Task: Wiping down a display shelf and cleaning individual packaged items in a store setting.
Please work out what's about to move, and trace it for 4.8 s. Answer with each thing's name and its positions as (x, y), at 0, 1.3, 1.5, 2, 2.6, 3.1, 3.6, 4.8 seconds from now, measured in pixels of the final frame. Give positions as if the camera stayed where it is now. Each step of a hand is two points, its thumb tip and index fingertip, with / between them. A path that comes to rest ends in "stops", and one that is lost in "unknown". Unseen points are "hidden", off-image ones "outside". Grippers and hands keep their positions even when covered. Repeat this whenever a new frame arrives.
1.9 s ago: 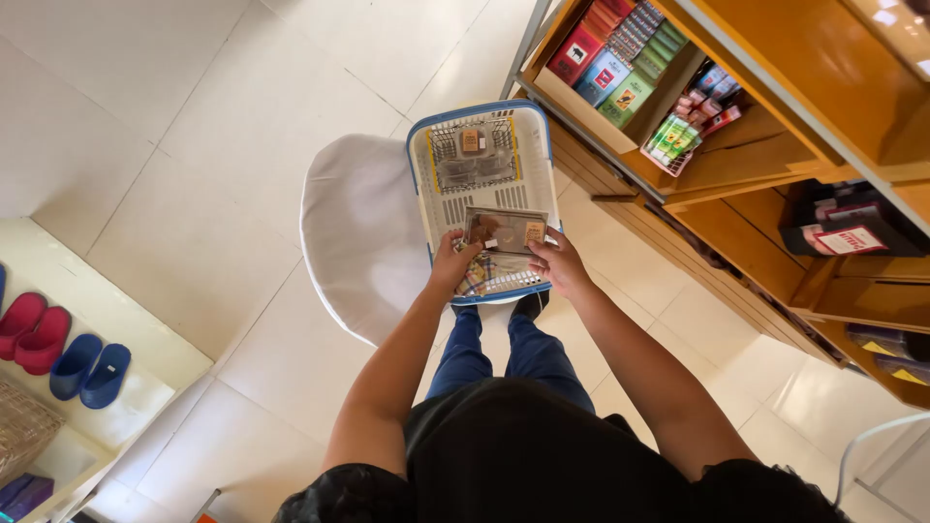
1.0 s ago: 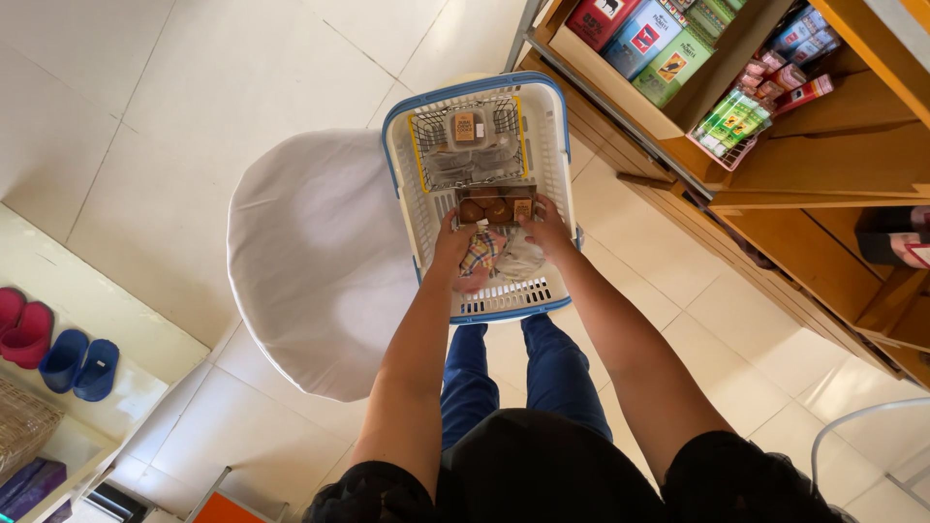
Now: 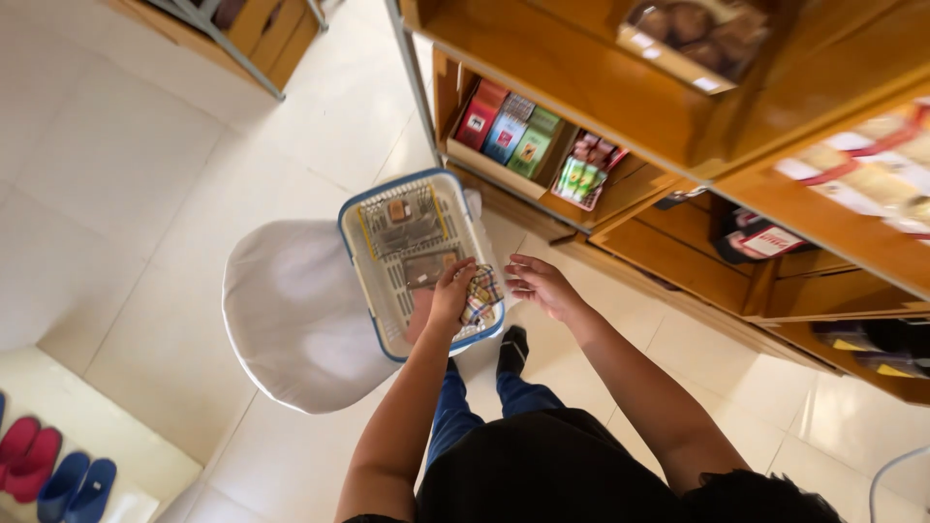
clear plastic cookie box: (693, 38) (693, 38) (693, 38) (690, 24) (597, 90) (542, 257) (498, 357) (443, 279)
plaid cleaning cloth: (481, 295) (616, 52) (623, 46) (633, 55) (529, 167) (494, 348) (482, 429) (426, 320)
left hand: (475, 265)/(475, 258) outside outside outside (551, 107)/(530, 74) (516, 315)/(487, 271) (484, 403)/(459, 377) (419, 295)/(408, 285)
right hand: (515, 267)/(513, 256) (706, 59)/(692, 81) (721, 51)/(699, 84) (741, 31)/(704, 77) (645, 107)/(658, 122) (583, 276)/(591, 262) (530, 361)/(539, 351) (458, 280)/(480, 277)

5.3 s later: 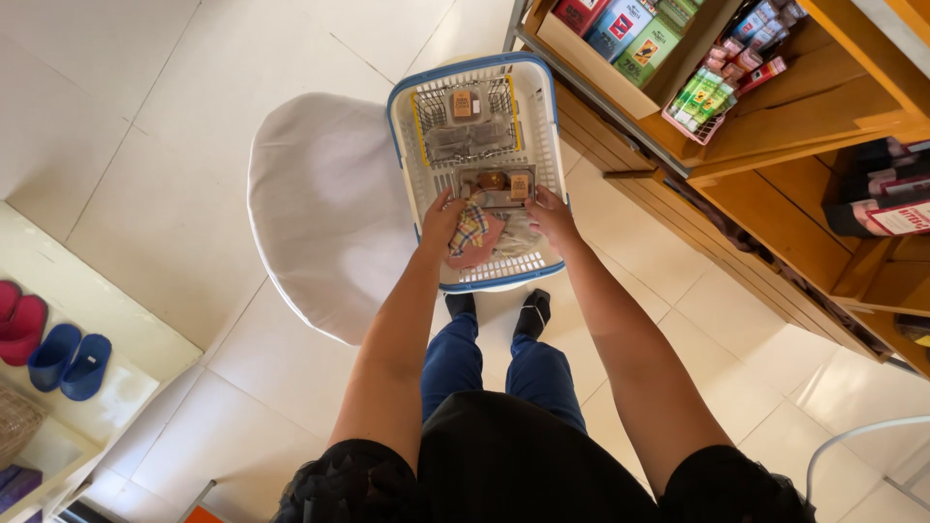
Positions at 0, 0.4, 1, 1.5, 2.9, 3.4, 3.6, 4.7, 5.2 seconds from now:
clear plastic cookie box: (497, 187) (476, 175) stops
plaid cleaning cloth: (468, 230) (475, 273) (560, 330) (559, 327) (555, 335) (553, 296) (552, 299) (734, 190) (768, 95)
left hand: (469, 197)/(453, 186) (461, 243)/(452, 240) (557, 310)/(537, 281) (542, 328)/(541, 302) (563, 335)/(564, 299) (540, 273)/(550, 262) (540, 270)/(548, 261) (653, 151)/(659, 195) (686, 55)/(691, 38)
right hand: (524, 197)/(541, 186) (528, 237)/(531, 227) (546, 308)/(548, 283) (575, 293)/(553, 298) (574, 335)/(576, 308) (594, 315)/(598, 282) (552, 323)/(580, 270) (798, 177)/(798, 163) (839, 135)/(836, 119)

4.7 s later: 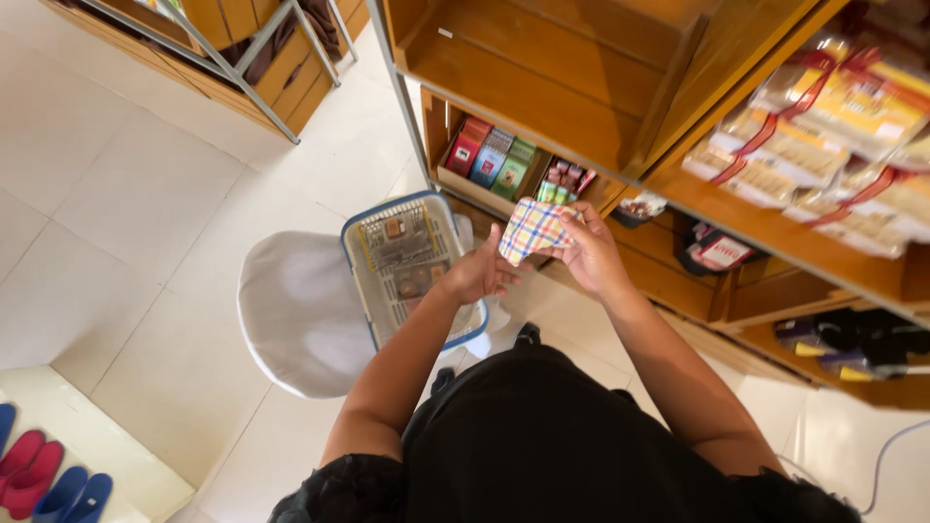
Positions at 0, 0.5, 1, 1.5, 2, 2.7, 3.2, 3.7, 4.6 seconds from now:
plaid cleaning cloth: (535, 230) (545, 177) (556, 106) (595, 89) (457, 31) (544, 34) (532, 1) (526, 0) (685, 5)
left hand: (491, 221)/(522, 252) (489, 167)/(492, 159) (554, 82)/(545, 41) (598, 136)/(598, 101) (465, 65)/(464, 58) (545, 68)/(551, 62) (531, 34)/(545, 34) (561, 23)/(563, 21) outside
right hand: (561, 213)/(565, 207) (592, 189)/(592, 182) (586, 151)/(601, 129) (584, 143)/(597, 130) (580, 128)/(593, 112) (598, 103)/(602, 97) (591, 96)/(596, 88) (612, 117)/(622, 102) (634, 149)/(643, 127)

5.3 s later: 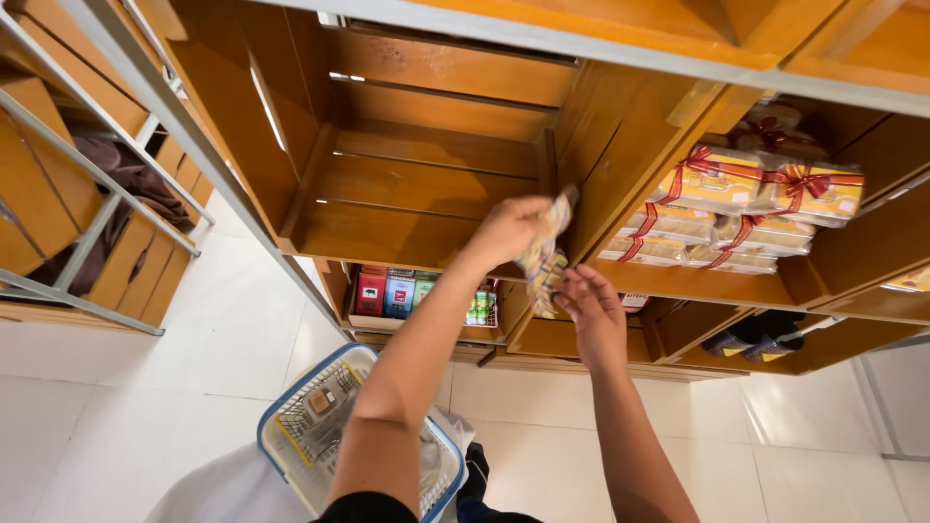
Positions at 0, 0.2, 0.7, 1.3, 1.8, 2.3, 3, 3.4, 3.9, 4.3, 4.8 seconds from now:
plaid cleaning cloth: (546, 250) (613, 142) (584, 141) (570, 175) (647, 179) (629, 187) (556, 293) (506, 253) (424, 242) (364, 226) (391, 262)
left hand: (547, 230)/(555, 210) (641, 177)/(657, 129) (606, 142)/(595, 140) (589, 189)/(583, 191) (675, 207)/(671, 173) (642, 223)/(652, 213) (575, 326)/(577, 313) (515, 284)/(528, 263) (439, 274)/(431, 255) (380, 262)/(377, 243) (371, 264)/(391, 244)
right hand: (582, 286)/(582, 266) (614, 273)/(620, 253) (669, 259)/(673, 235) (658, 267)/(662, 241) (684, 277)/(694, 252) (717, 294)/(716, 268) (632, 312)/(620, 297) (586, 313)/(579, 286) (499, 308)/(507, 278) (445, 291)/(439, 269) (401, 234)/(376, 213)

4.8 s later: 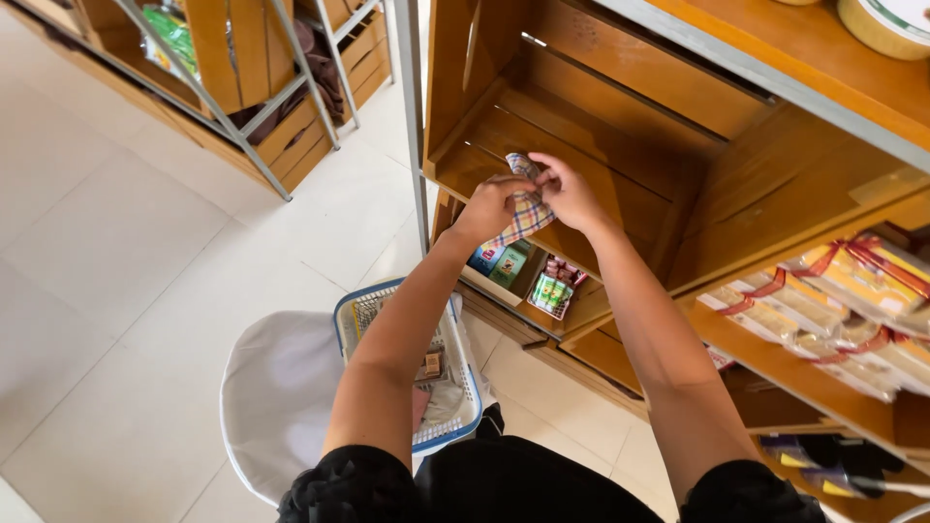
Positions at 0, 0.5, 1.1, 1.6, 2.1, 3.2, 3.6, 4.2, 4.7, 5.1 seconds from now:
plaid cleaning cloth: (525, 206) (489, 194) (468, 141) (475, 130) (504, 92) (463, 110) (500, 37) outside (861, 145) outside
left hand: (510, 200)/(536, 189) (467, 186)/(484, 182) (494, 156)/(492, 146) (509, 139)/(503, 123) (513, 159)/(517, 147) (491, 138)/(462, 104) (491, 49)/(483, 29) (574, 9)/outside (887, 198)/(884, 130) (856, 257)/(924, 229)
right hand: (542, 186)/(531, 158) (499, 172)/(497, 161) (487, 117)/(495, 109) (493, 106)/(497, 103) (524, 53)/(526, 53) (494, 106)/(501, 101) (495, 126)/(507, 107) (635, 257)/(630, 238) (860, 324)/(857, 304) (898, 366)/(889, 346)

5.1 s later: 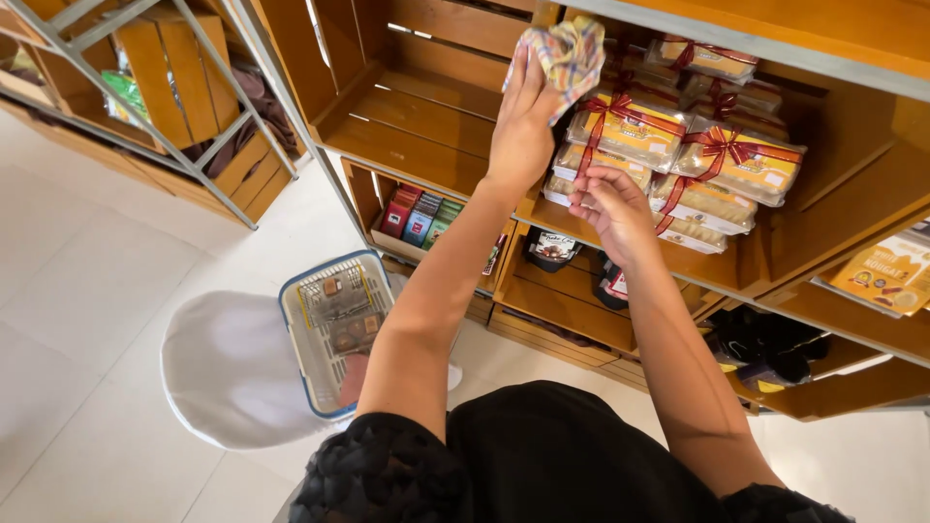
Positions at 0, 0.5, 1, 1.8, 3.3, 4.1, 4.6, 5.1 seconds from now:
plaid cleaning cloth: (565, 58) (525, 207) (502, 218) (324, 148) (573, 261) (535, 253) (501, 238) (463, 180)
left hand: (544, 109)/(564, 71) (519, 235)/(525, 208) (517, 230)/(518, 214) (345, 168)/(325, 147) (556, 274)/(545, 262) (531, 251)/(528, 239) (496, 244)/(492, 238) (459, 198)/(460, 176)
right hand: (593, 183)/(589, 171) (551, 233)/(549, 224) (543, 244)/(550, 226) (461, 232)/(466, 218) (580, 249)/(585, 245) (540, 257)/(552, 236) (507, 237)/(515, 228) (482, 223)/(487, 210)

